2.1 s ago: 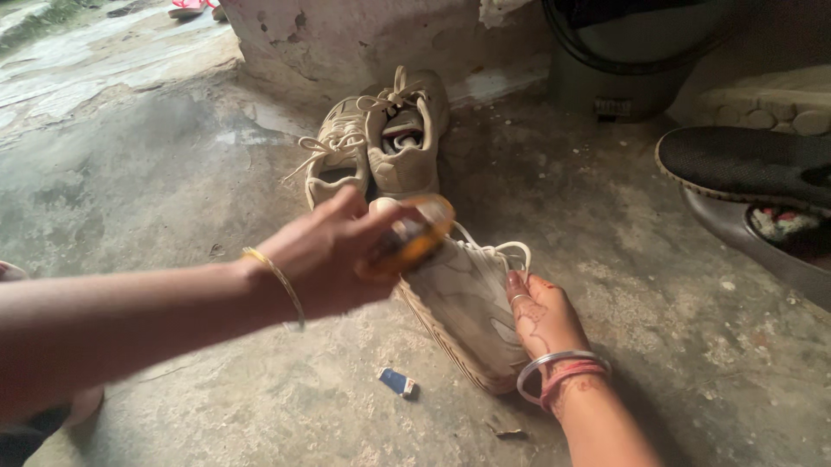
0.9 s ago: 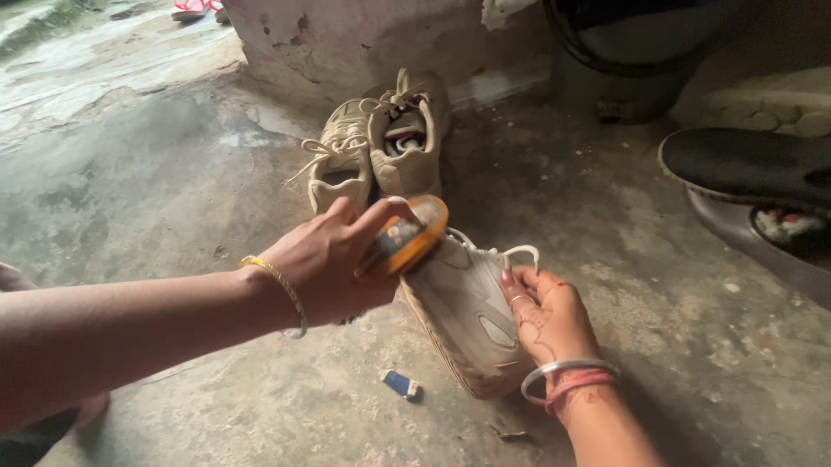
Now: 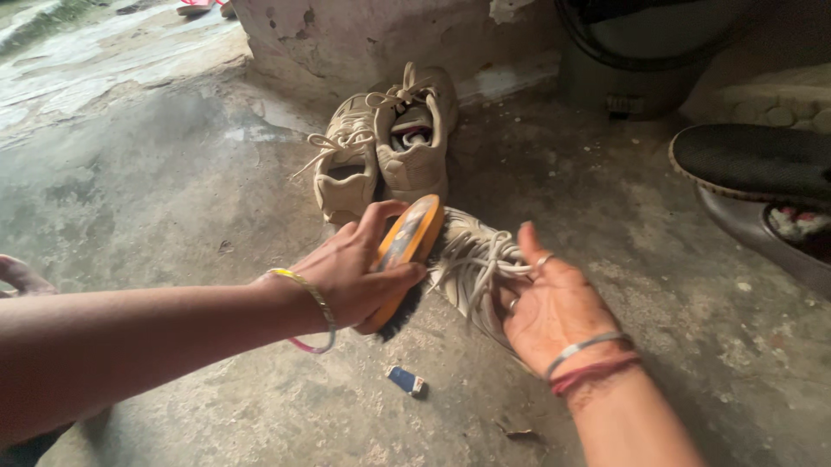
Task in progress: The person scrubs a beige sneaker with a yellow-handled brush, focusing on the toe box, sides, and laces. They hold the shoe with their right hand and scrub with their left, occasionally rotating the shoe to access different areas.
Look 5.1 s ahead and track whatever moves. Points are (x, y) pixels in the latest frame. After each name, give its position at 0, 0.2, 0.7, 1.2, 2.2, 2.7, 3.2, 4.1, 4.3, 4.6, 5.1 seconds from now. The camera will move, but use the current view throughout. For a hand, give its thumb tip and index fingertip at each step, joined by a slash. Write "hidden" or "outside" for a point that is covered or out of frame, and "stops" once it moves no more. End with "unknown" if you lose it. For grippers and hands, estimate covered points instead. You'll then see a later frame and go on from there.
yellow-handled scrub brush: (403, 259) (405, 235) (431, 231) (442, 224) (470, 248) (465, 268) (470, 279) (403, 218) (466, 277) (399, 199) (392, 187)
beige sneaker with pale side panels: (478, 279) (481, 276) (482, 280) (481, 281) (490, 286) (491, 284) (506, 287) (490, 269) (506, 278) (490, 271) (490, 271)
left hand: (421, 275)/(402, 206) (417, 263)/(398, 182) (430, 276)/(444, 206) (423, 273)/(449, 224) (456, 308)/(475, 231) (457, 323)/(487, 245) (457, 343)/(481, 241) (412, 271)/(396, 158) (464, 344)/(471, 210) (424, 256)/(382, 130) (422, 245)/(378, 158)
right hand: (529, 222)/(485, 242) (570, 222)/(466, 246) (611, 255)/(467, 250) (630, 277)/(484, 258) (638, 268)/(488, 253) (646, 273)/(499, 256) (659, 268)/(504, 255) (653, 262)/(510, 253) (654, 263)/(504, 246) (646, 259)/(504, 249) (645, 257)/(507, 248)

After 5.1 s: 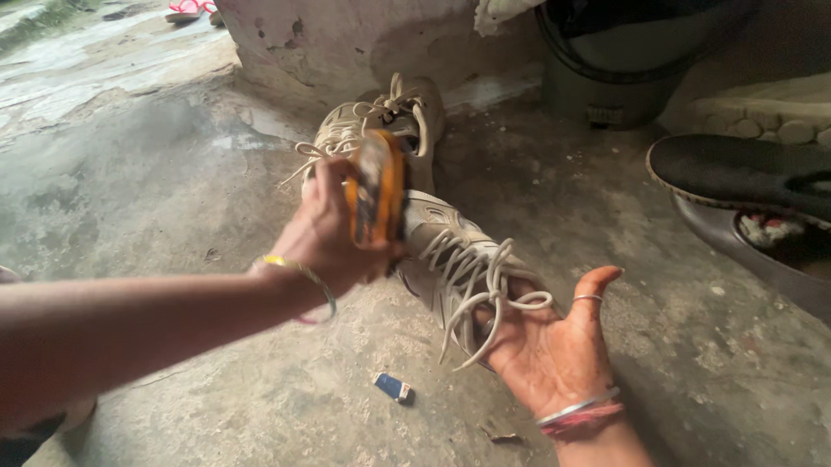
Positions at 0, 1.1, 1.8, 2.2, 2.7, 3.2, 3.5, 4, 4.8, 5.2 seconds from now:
yellow-handled scrub brush: (377, 195) (421, 235) (453, 272) (421, 240) (360, 208) (409, 221) (490, 244) (471, 237) (452, 240) (451, 238)
beige sneaker with pale side panels: (473, 275) (477, 274) (494, 281) (482, 272) (470, 270) (504, 280) (519, 283) (509, 278) (486, 281) (477, 280)
left hand: (406, 251)/(362, 166) (436, 301)/(400, 214) (444, 332)/(429, 247) (425, 302)/(400, 220) (383, 221)/(326, 168) (418, 249)/(415, 206) (485, 291)/(492, 237) (464, 286)/(473, 229) (440, 293)/(451, 217) (450, 289)/(451, 224)
right hand: (620, 259)/(489, 253) (623, 267)/(483, 259) (625, 265)/(493, 268) (623, 263)/(486, 253) (547, 269)/(466, 263) (528, 272)/(477, 273) (525, 273)/(483, 275) (521, 278)/(489, 275) (556, 284)/(462, 259) (566, 252)/(451, 263)

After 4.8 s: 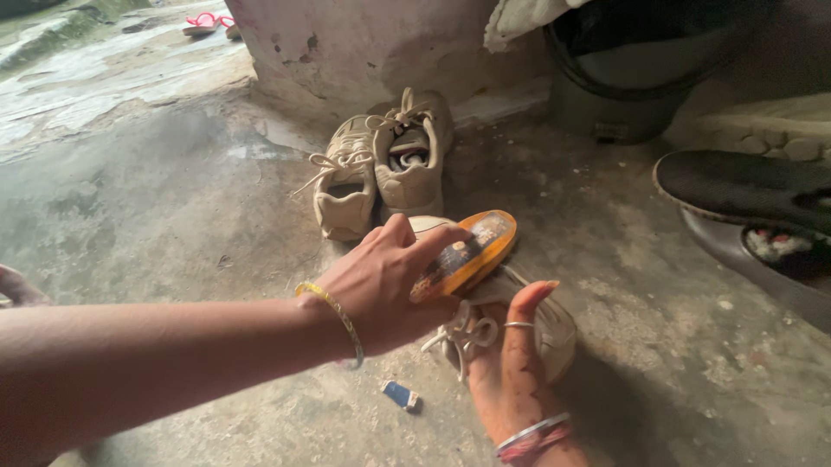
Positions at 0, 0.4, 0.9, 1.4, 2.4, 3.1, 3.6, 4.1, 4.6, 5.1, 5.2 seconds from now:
yellow-handled scrub brush: (465, 256) (463, 253) (440, 241) (440, 247) (418, 243) (440, 251) (400, 259) (380, 252) (399, 242) (428, 252) (408, 248)
beige sneaker with pale side panels: (496, 296) (488, 295) (483, 294) (482, 293) (483, 289) (484, 291) (479, 288) (476, 286) (479, 288) stops
left hand: (453, 307)/(464, 233) (462, 303)/(463, 239) (447, 285)/(448, 231) (445, 291)/(446, 241) (422, 280)/(425, 230) (446, 298)/(448, 241) (409, 294)/(402, 224) (392, 283)/(368, 205) (410, 280)/(388, 218) (432, 300)/(419, 223) (414, 285)/(393, 216)
right hand: (566, 300)/(472, 273) (576, 269)/(462, 277) (576, 265)/(450, 281) (574, 271)/(455, 288) (585, 273)/(455, 276) (586, 269)/(459, 266) (590, 270)/(466, 268) (597, 270)/(473, 272) (592, 272)/(461, 270) (587, 272)/(451, 262) (591, 269)/(457, 267)

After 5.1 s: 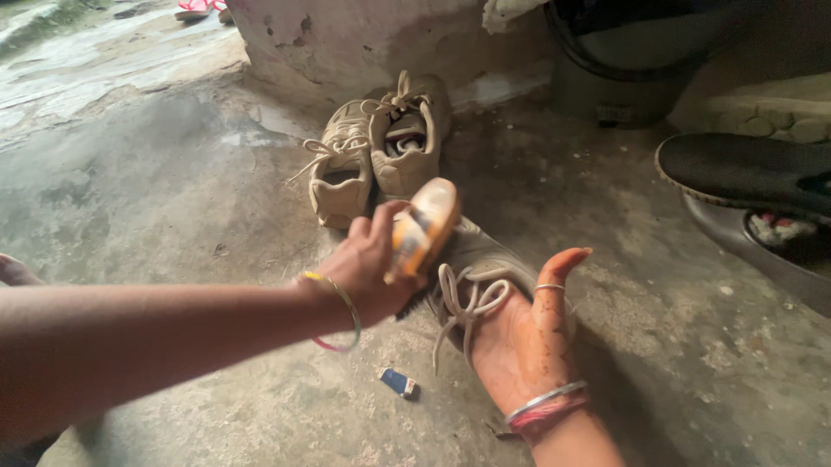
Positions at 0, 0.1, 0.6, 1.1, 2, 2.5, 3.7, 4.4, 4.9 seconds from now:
yellow-handled scrub brush: (422, 233) (402, 229) (412, 233) (416, 239) (464, 217) (515, 223) (436, 172) (418, 171) (419, 151)
beige sneaker with pale side panels: (476, 274) (476, 275) (473, 273) (472, 271) (504, 253) (512, 267) (525, 241) (473, 249) (462, 246)
left hand: (426, 282)/(412, 204) (408, 268)/(386, 197) (412, 278)/(407, 201) (413, 287)/(416, 204) (445, 263)/(462, 185) (478, 279)/(510, 207) (431, 209)/(442, 159) (428, 229)/(442, 153) (396, 187)/(407, 134)
right hand: (584, 250)/(445, 243) (588, 247)/(451, 248) (582, 248)/(447, 247) (583, 246)/(450, 243) (594, 245)/(464, 230) (587, 251)/(515, 214) (568, 213)/(493, 194) (648, 229)/(456, 208) (665, 231)/(464, 212)

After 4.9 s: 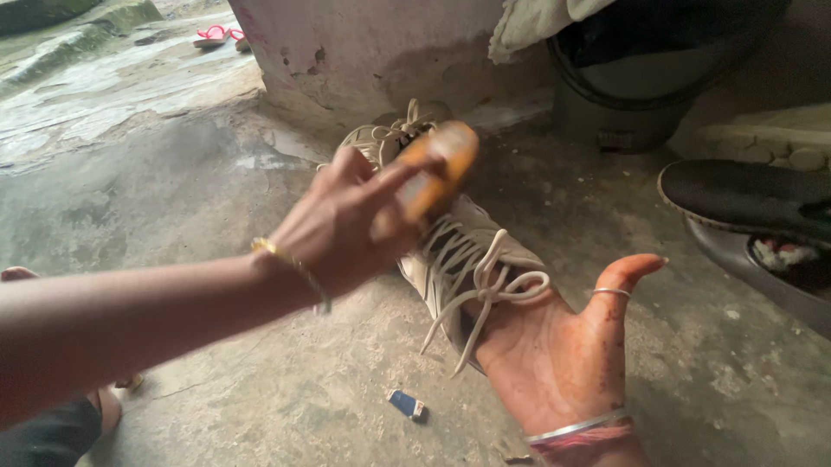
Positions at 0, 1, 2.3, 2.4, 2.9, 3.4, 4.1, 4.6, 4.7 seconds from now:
yellow-handled scrub brush: (426, 179) (401, 248) (389, 228) (417, 246) (454, 267) (428, 252) (483, 286) (466, 274) (446, 252)
beige sneaker with pale side panels: (467, 270) (459, 313) (475, 313) (479, 316) (485, 317) (474, 320) (494, 318) (494, 315) (489, 306)
left hand: (403, 212)/(415, 163) (405, 277)/(410, 225) (390, 264)/(399, 217) (404, 283)/(426, 281) (441, 307)/(462, 269) (422, 286)/(433, 240) (451, 350)/(482, 305) (460, 324)/(475, 252) (441, 300)/(453, 240)
right hand: (663, 257)/(469, 237) (451, 332)/(461, 312) (511, 298)/(501, 284) (512, 299)/(502, 284) (512, 309)/(504, 287) (495, 307)/(495, 283) (535, 298)/(527, 264) (519, 291)/(517, 268) (514, 290)/(516, 271)

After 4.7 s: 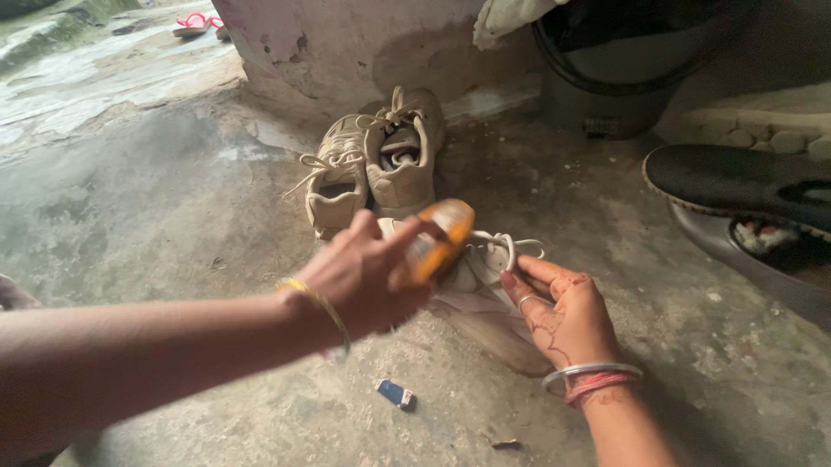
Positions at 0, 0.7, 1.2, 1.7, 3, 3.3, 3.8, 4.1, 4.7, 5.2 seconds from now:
yellow-handled scrub brush: (432, 245) (392, 219) (383, 215) (433, 250) (435, 247) (425, 229) (387, 209) (429, 243) (443, 261) (445, 262)
beige sneaker with pale side panels: (478, 298) (465, 297) (466, 296) (470, 300) (472, 302) (469, 299) (459, 295) (462, 297) (468, 304) (472, 302)
left hand: (428, 293)/(440, 233) (411, 252)/(399, 192) (388, 264)/(395, 216) (428, 302)/(436, 237) (431, 300)/(443, 226) (431, 270)/(429, 206) (382, 253)/(398, 213) (408, 302)/(430, 259) (426, 305)/(436, 244) (416, 315)/(439, 262)
right hand: (502, 282)/(504, 262) (491, 284)/(492, 263) (492, 283)/(491, 264) (492, 280)/(495, 262) (497, 278)/(501, 266) (493, 275)/(495, 264) (486, 277)/(487, 263) (485, 279)/(489, 264) (486, 277)/(490, 265) (493, 274)/(496, 262)

